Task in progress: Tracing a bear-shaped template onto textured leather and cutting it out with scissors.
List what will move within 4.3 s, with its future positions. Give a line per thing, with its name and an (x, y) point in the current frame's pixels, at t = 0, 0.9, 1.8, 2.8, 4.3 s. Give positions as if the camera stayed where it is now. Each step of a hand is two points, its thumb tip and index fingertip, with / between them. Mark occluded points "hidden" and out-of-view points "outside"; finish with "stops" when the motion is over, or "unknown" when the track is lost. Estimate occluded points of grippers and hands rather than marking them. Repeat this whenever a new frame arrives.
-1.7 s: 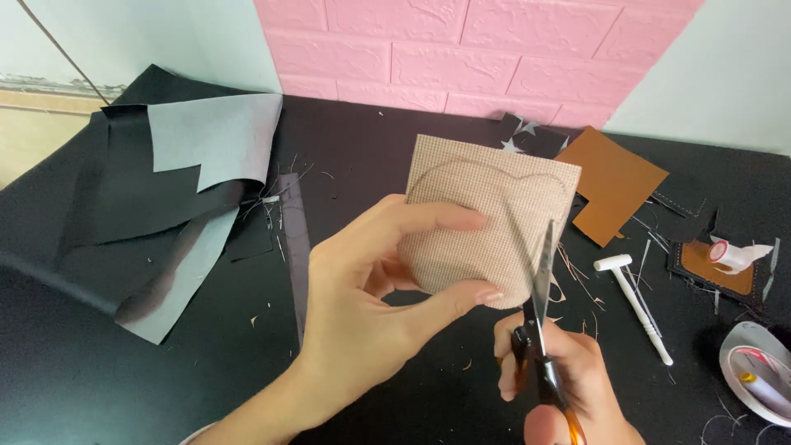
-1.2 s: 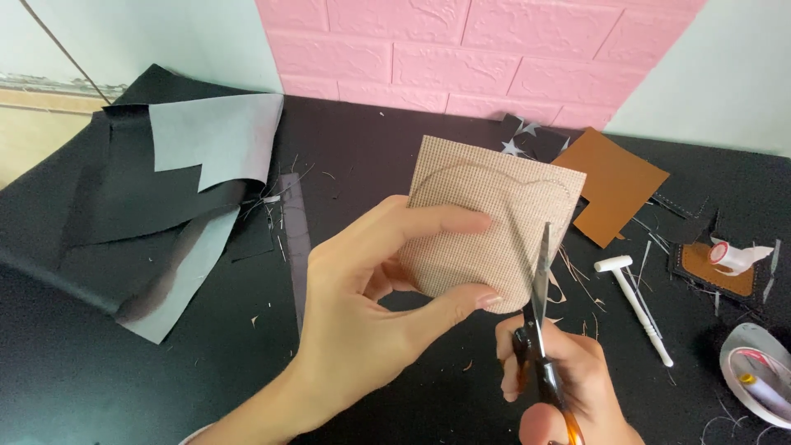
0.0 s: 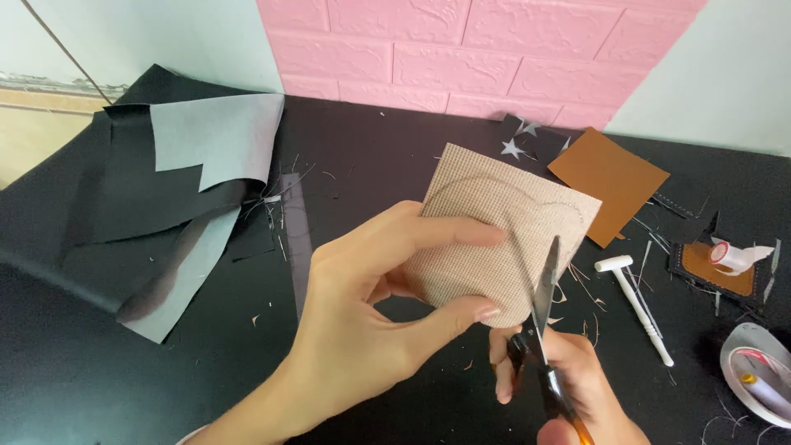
beige textured leather piece: (501, 236) (505, 245) (497, 251) (496, 249) (509, 257)
scissors with orange and black handles: (535, 335) (542, 343) (537, 339) (533, 340) (552, 342)
left hand: (493, 298)/(494, 240) (501, 308)/(498, 247) (488, 312)/(494, 256) (491, 310)/(492, 255) (499, 301)/(492, 280)
right hand: (560, 427)/(495, 373) (507, 366)/(481, 396) (571, 437)/(475, 344) (564, 434)/(494, 376) (594, 428)/(508, 389)

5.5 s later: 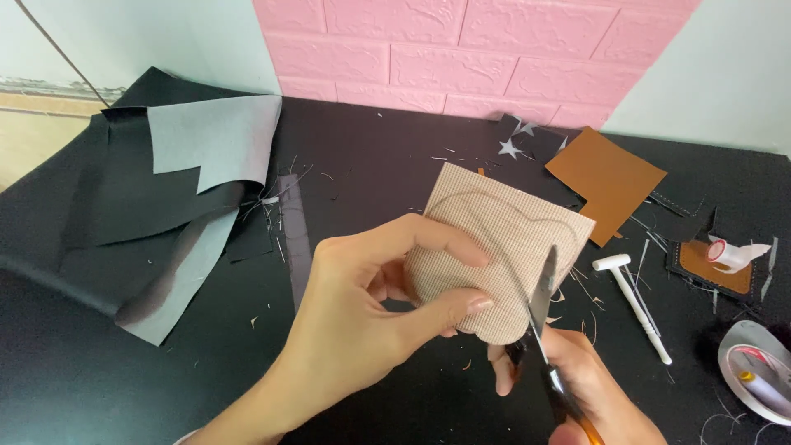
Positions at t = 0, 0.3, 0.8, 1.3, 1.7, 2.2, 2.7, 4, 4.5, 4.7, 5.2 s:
beige textured leather piece: (494, 253) (495, 255) (494, 255) (494, 259) (490, 268) (485, 268) (482, 279) (473, 287) (468, 288) stops
left hand: (484, 300)/(479, 270) (483, 298)/(482, 269) (481, 299)/(476, 273) (492, 305)/(469, 252) (498, 308)/(457, 239) (497, 306)/(445, 199) (497, 313)/(465, 204) (484, 288)/(447, 192) (479, 290)/(442, 190) stops
right hand: (579, 432)/(479, 358) (574, 426)/(492, 376) (573, 434)/(494, 381) (590, 421)/(504, 401) (581, 433)/(490, 376) (521, 363)/(490, 358) (572, 416)/(490, 367) (563, 406)/(500, 385) (559, 409)/(493, 382) (555, 411)/(487, 372) (551, 416)/(477, 347)

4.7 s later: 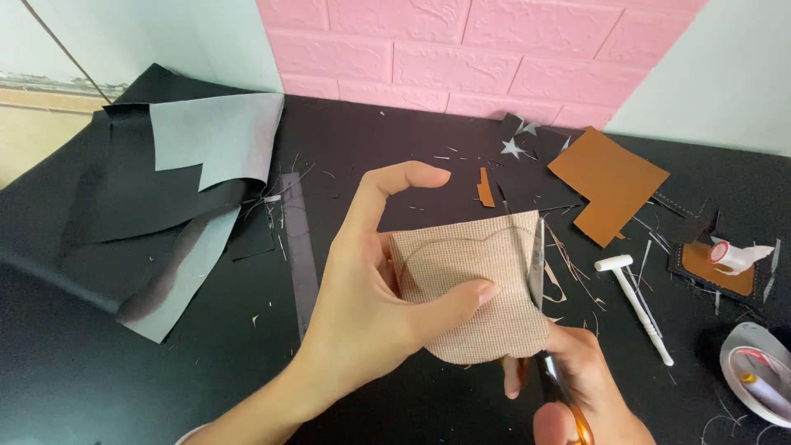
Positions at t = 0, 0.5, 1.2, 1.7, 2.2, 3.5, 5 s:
beige textured leather piece: (472, 288) (468, 288) (467, 284) (472, 302) (470, 306) (471, 302) (483, 321)
left hand: (485, 288)/(447, 189) (480, 288)/(444, 189) (479, 284)/(465, 217) (486, 299)/(471, 192) (484, 302)/(470, 188) (487, 298)/(487, 252) (491, 289)/(474, 308)
right hand: (560, 412)/(490, 371) (555, 416)/(480, 347) (579, 415)/(485, 365) (518, 338)/(499, 360) (560, 408)/(477, 327) (602, 424)/(506, 407) (533, 384)/(503, 346)

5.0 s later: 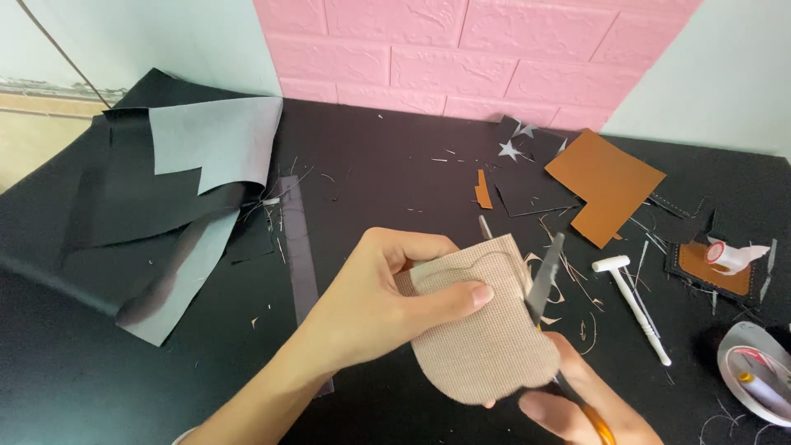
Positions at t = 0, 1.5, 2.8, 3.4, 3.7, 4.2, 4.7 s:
beige textured leather piece: (476, 323) (500, 346) (489, 343) (472, 340) (463, 335) (451, 328) (455, 342)
left hand: (484, 290)/(467, 309) (492, 308)/(462, 328) (487, 313)/(446, 333) (478, 310)/(439, 327) (473, 305)/(418, 323) (465, 300)/(414, 317) (466, 310)/(425, 326)

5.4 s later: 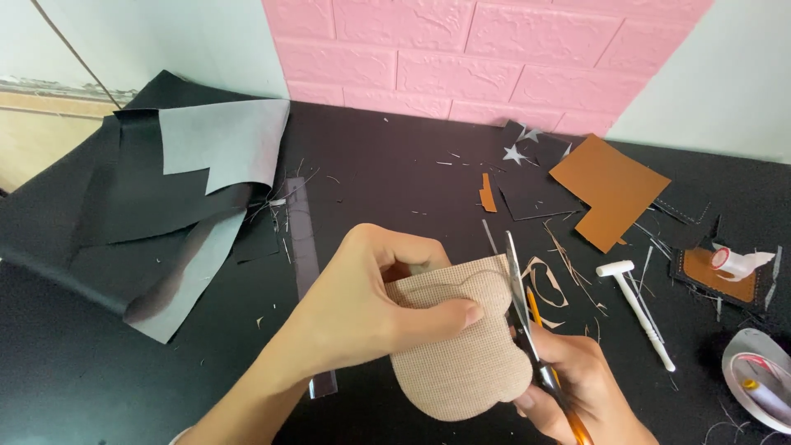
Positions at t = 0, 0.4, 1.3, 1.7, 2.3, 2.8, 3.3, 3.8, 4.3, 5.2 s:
beige textured leather piece: (457, 339) (448, 331) (456, 297) (451, 300) (441, 285) (444, 302) (439, 280) (507, 248) (484, 227) (487, 237)
scissors with orange and black handles: (529, 337) (526, 337) (538, 323) (534, 321) (527, 322) (529, 325) (527, 324) (577, 304) (553, 303) (559, 310)
left hand: (473, 308)/(436, 321) (466, 302)/(428, 316) (472, 283)/(463, 211) (464, 284)/(443, 180) (458, 278)/(432, 183) (461, 290)/(440, 186) (454, 278)/(429, 187) (497, 275)/(512, 259) (504, 271)/(516, 250) (508, 286)/(518, 260)
right hand: (516, 385)/(500, 373) (515, 387)/(514, 387) (517, 375)/(517, 385) (513, 370)/(512, 372) (508, 371)/(526, 383) (513, 379)/(513, 377) (511, 375)/(520, 382) (553, 343)/(520, 326) (532, 350)/(509, 343) (564, 387)/(521, 364)

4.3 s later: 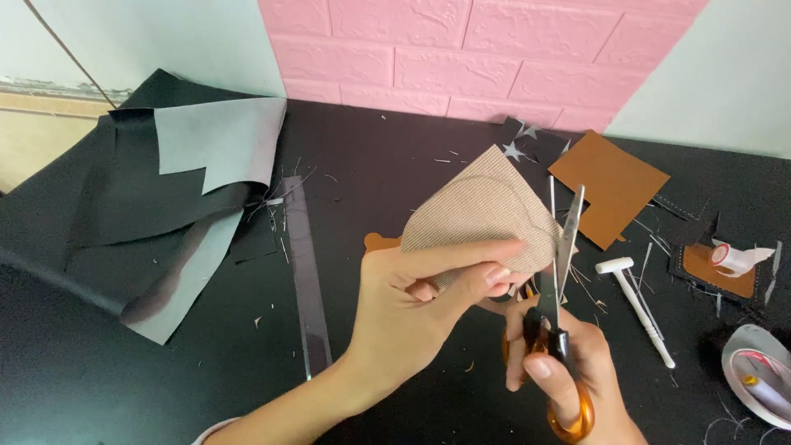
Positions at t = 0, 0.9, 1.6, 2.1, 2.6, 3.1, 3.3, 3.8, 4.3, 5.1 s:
beige textured leather piece: (482, 226) (485, 236) (478, 234) (473, 240) (467, 238) (472, 241) (467, 243) (468, 235) (479, 248) (471, 243)
scissors with orange and black handles: (552, 302) (558, 309) (552, 313) (545, 321) (541, 320) (538, 323) (538, 324) (537, 322) (538, 326) (531, 326)
left hand: (502, 271)/(514, 249) (506, 286)/(516, 259) (496, 279)/(497, 259) (503, 277)/(491, 260) (495, 279)/(484, 252) (494, 280)/(491, 256) (492, 284)/(494, 253) (494, 281)/(479, 233) (493, 283)/(493, 233) (485, 281)/(487, 222)
right hand: (531, 350)/(508, 343) (564, 388)/(520, 364) (560, 393)/(515, 355) (558, 404)/(503, 355) (555, 402)/(506, 360) (556, 407)/(502, 359) (556, 406)/(508, 370) (558, 406)/(507, 365) (559, 411)/(502, 361) (554, 414)/(513, 379)

